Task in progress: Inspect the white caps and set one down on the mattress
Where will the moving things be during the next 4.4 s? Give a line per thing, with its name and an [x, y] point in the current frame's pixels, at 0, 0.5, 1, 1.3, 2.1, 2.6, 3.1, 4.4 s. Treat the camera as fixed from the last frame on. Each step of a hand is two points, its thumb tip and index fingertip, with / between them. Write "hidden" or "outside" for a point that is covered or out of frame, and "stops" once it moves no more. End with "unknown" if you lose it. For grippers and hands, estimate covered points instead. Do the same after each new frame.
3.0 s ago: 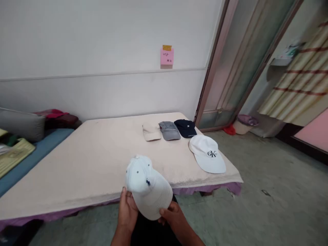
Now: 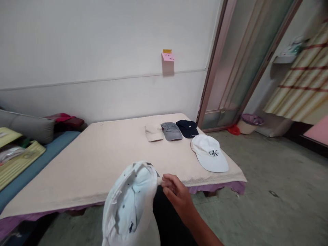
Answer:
white cap with small dark pony logo: hidden [147, 207] [143, 198] [157, 183] [155, 185] [159, 204] [151, 215] [150, 221]
right hand: [165, 188]/[164, 177] [167, 180]/[166, 182] [174, 173]/[172, 169] [173, 176]/[172, 172] [164, 199]/[161, 188] [173, 185]/[168, 183] [157, 205]/[151, 196] [162, 184]/[163, 190]

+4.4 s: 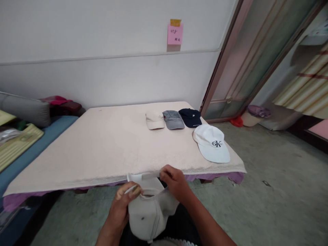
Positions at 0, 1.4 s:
white cap with small dark pony logo: [149, 208] [150, 183]
left hand: [136, 190]/[139, 192] [134, 216]/[137, 203]
right hand: [162, 173]/[163, 178] [170, 154]/[162, 152]

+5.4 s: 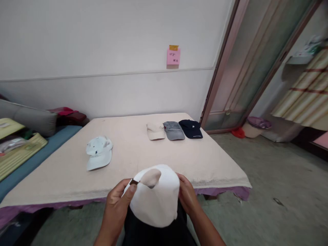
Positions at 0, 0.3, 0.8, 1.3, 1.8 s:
white cap with CK logo: [155, 195] [168, 200] [180, 190] [176, 194] [172, 209]
left hand: [134, 185]/[138, 181] [154, 190]/[158, 186] [161, 210]/[168, 188] [163, 197]/[165, 197] [162, 200]/[167, 196]
right hand: [175, 178]/[174, 174] [195, 184]/[193, 181] [170, 205]/[163, 190] [168, 208]/[159, 191] [180, 192]/[173, 189]

